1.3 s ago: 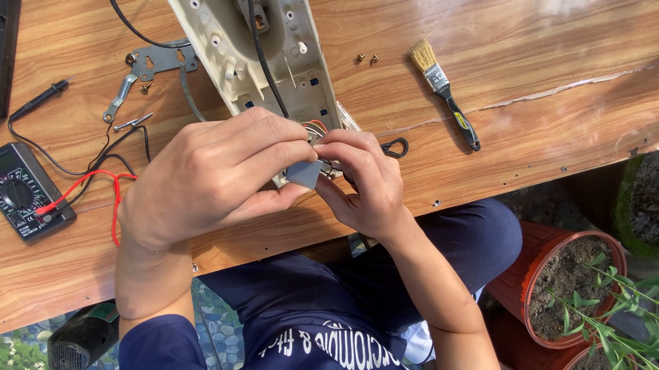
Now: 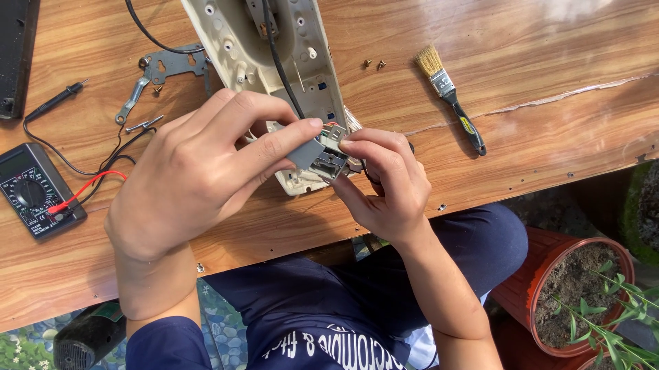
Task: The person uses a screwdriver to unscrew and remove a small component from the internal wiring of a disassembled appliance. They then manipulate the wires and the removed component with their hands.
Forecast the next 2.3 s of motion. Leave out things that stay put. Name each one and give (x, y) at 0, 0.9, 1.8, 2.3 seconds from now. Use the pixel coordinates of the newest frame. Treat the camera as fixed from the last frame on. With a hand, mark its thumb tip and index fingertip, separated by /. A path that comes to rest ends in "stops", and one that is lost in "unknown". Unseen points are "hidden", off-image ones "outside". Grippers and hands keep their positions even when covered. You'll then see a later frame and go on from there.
small gray square cover: (305, 154) (299, 155) (308, 173) (333, 173)
small wired switch box with metal contacts: (328, 163) (334, 172) (339, 178) hidden
left hand: (294, 140)/(314, 117) (291, 173)/(318, 128) (302, 221)/(325, 109) (332, 224)/(337, 142)
right hand: (331, 170)/(348, 146) (330, 191)/(343, 148) (327, 197)/(355, 164) (329, 191)/(355, 160)

